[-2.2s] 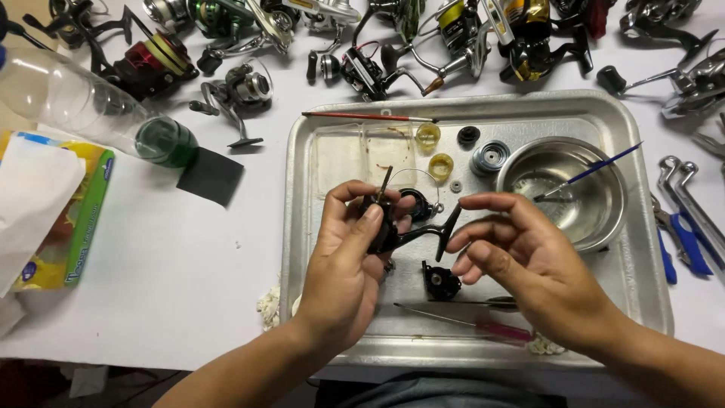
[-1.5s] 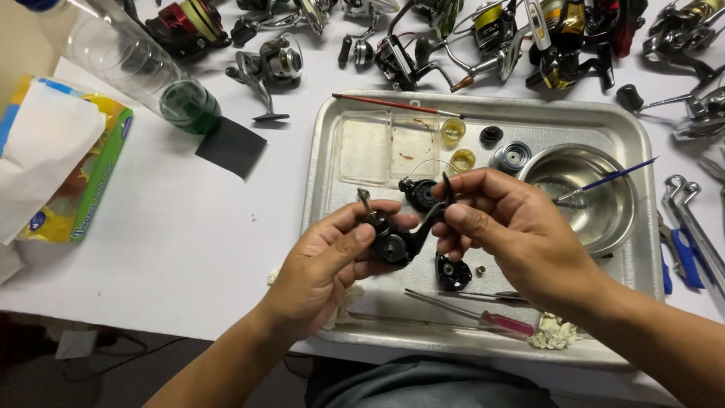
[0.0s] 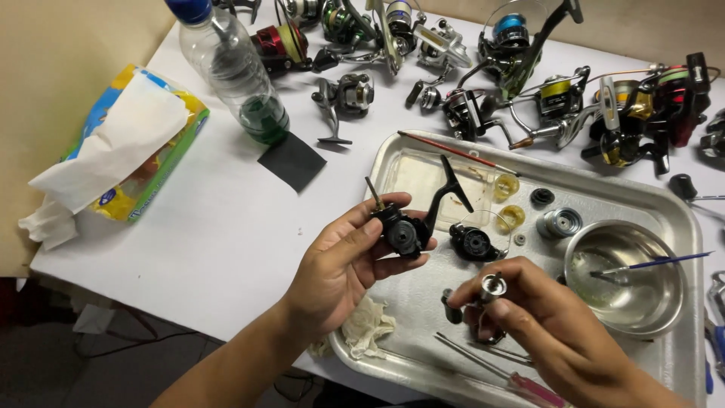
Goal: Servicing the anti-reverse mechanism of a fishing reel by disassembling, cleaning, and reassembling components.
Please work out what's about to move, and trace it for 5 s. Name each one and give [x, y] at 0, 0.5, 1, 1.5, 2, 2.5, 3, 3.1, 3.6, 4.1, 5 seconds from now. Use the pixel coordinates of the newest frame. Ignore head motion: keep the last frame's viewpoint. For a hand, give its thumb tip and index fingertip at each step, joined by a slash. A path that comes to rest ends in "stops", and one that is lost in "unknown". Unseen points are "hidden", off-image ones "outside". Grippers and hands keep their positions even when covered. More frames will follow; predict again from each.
black fishing reel body: [406, 231] [527, 227] [503, 253] [507, 263] [507, 259] [449, 191] [453, 196] [455, 195] [458, 200] [457, 202] [463, 208]
reel crank handle with black knob: [480, 301] [589, 267] [575, 288] [564, 295] [569, 291] [666, 286] [696, 285] [697, 286] [689, 285] [673, 287] [429, 318]
round black anti-reverse clutch housing: [386, 214] [515, 223] [499, 257] [505, 267] [504, 261] [435, 174] [439, 177] [441, 176] [445, 181] [445, 183] [455, 185]
left hand: [379, 222]/[407, 201] [523, 253]/[523, 217] [506, 296]/[504, 246] [509, 304]/[513, 255] [511, 297]/[515, 251] [427, 179]/[443, 163] [434, 185]/[444, 165] [436, 187]/[446, 167] [441, 190]/[449, 172] [442, 191]/[450, 172] [439, 186]/[473, 176]
right hand: [494, 301]/[469, 296] [614, 285]/[607, 258] [582, 311]/[592, 284] [578, 303]/[575, 288] [584, 295]/[582, 282] [689, 271]/[698, 266] outside/[723, 260] outside [718, 270]/[723, 262] [695, 271]/[707, 265] [425, 329]/[437, 317]

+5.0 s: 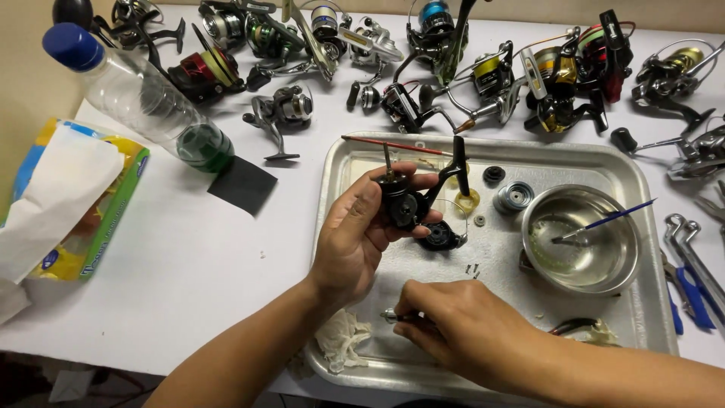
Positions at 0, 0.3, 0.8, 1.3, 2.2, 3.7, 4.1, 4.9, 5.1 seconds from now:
black fishing reel body: [406, 204] [406, 205] [406, 215] [404, 225] [420, 260] [430, 276] [429, 276] [435, 275] [435, 274]
reel crank handle with black knob: [399, 317] [367, 304] [386, 317] [408, 333] stops
long screwdriver with clear and red handle: hidden hidden hidden hidden [538, 348] [567, 321] [567, 322] [562, 316] [561, 311]
round black anti-reverse clutch housing: [393, 182] [395, 186] [399, 192] [411, 201] [433, 255] [444, 270] stops
left hand: [376, 187]/[411, 170] [376, 195]/[412, 176] [382, 198]/[394, 189] [394, 196]/[421, 193] [429, 234]/[434, 244] [442, 247]/[457, 261] [443, 248]/[457, 260] [443, 246]/[453, 262] [441, 246]/[450, 262]
right hand: [397, 330]/[406, 315] [383, 319]/[386, 324] [369, 311]/[368, 316] [491, 355]/[489, 332] [580, 362]/[584, 350] [621, 337]/[600, 328] [620, 336]/[597, 328] [599, 341]/[588, 311] [596, 327]/[595, 325]

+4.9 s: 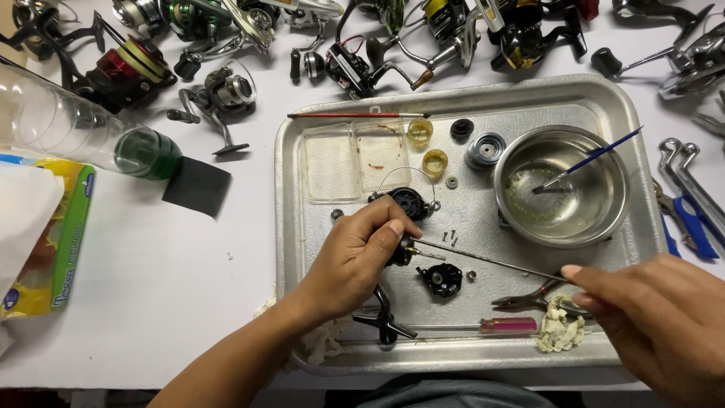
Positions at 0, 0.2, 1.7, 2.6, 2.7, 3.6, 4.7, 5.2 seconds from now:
long screwdriver with clear and red handle: [544, 274] [545, 267] [556, 261] [550, 278] [550, 278] [549, 282] [551, 271] [553, 273]
right hand: [581, 300]/[567, 269] [578, 284]/[580, 279] [592, 279]/[607, 258] [593, 291]/[584, 277] [596, 293]/[587, 279] [592, 309]/[590, 282] [589, 293]/[597, 279] [587, 288]/[586, 273]

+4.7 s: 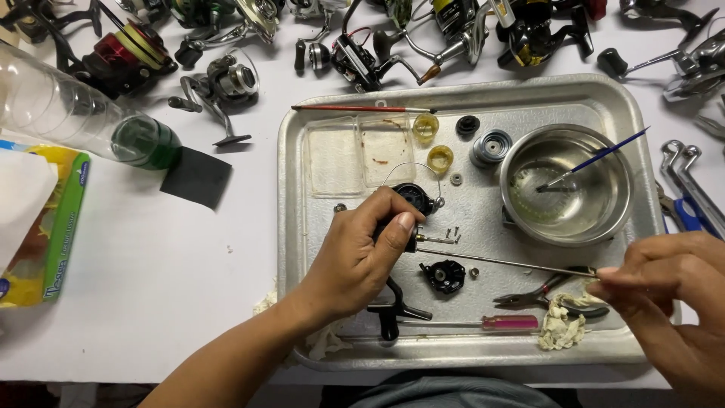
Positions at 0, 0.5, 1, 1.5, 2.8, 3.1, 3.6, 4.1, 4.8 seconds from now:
right hand: [595, 291]/[604, 278] [593, 286]/[592, 272] [579, 306]/[614, 272] [594, 294]/[615, 301] [602, 291]/[590, 273] [601, 292]/[586, 273] [578, 318]/[593, 271] [590, 276]/[599, 264] [589, 274]/[600, 257]

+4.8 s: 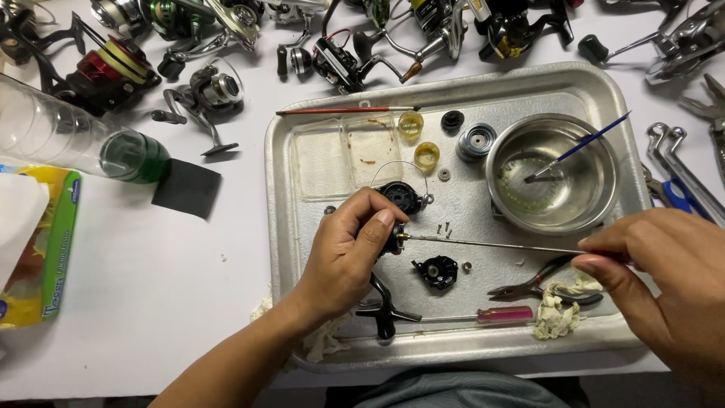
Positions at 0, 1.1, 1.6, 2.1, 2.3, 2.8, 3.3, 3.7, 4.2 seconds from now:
black fishing reel body: [390, 243] [394, 233] [423, 255] [428, 267] [426, 267] [426, 270] [422, 262] [402, 236] [401, 240]
long screwdriver with clear and red handle: [546, 249] [487, 314] [505, 290] stops
round black anti-reverse clutch housing: [397, 238] [409, 225] [441, 247] [449, 262] [449, 262] [451, 265] [493, 264] [502, 264] [481, 258]
small metal sleeve: hidden hidden hidden hidden hidden hidden [445, 258] [421, 225] [421, 231]
left hand: [390, 214]/[404, 224] [401, 236]/[408, 210] [433, 266]/[443, 232] [440, 276]/[453, 238] [445, 284]/[453, 242] [444, 285]/[452, 246] [437, 272]/[448, 236] [414, 239]/[424, 207] [416, 242]/[426, 213]
right hand: [576, 262]/[587, 245] [501, 317]/[502, 304] [527, 295]/[536, 274] [452, 285]/[453, 252] [449, 278]/[454, 251] [449, 278]/[458, 259] [483, 280]/[495, 255] [502, 279]/[499, 252] [487, 261]/[495, 256]

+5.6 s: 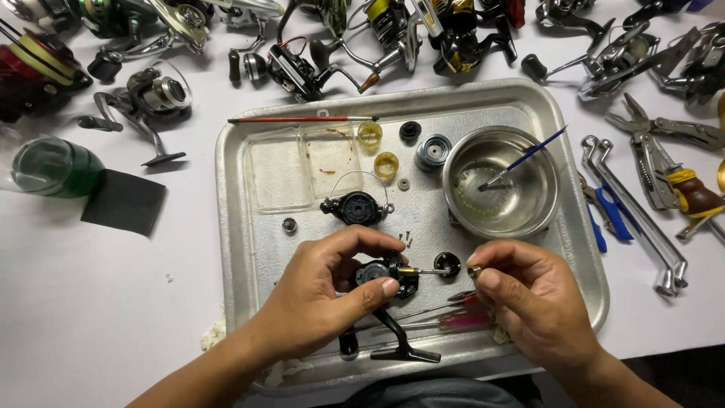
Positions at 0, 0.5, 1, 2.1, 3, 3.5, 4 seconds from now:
black fishing reel body: [378, 279] [382, 284] [385, 290] [390, 298] [303, 212] [316, 212] [315, 211]
small metal sleeve: [475, 272] [468, 285] [451, 292] [421, 294] [301, 181] [321, 188] [317, 189]
red paintbrush: [304, 119] [304, 119] [304, 119] [304, 119] [304, 119] [299, 115] [441, 73]
left hand: [396, 284]/[403, 253] [401, 294]/[408, 263] [408, 305]/[414, 268] [411, 315]/[419, 275] [285, 207]/[297, 168] [310, 205]/[314, 173] [304, 208]/[311, 176]
right hand: [483, 277]/[475, 264] [469, 291]/[471, 277] [452, 299]/[455, 287] [423, 302]/[433, 289] [419, 134]/[422, 128] [334, 109]/[339, 109] [406, 130]/[409, 118]

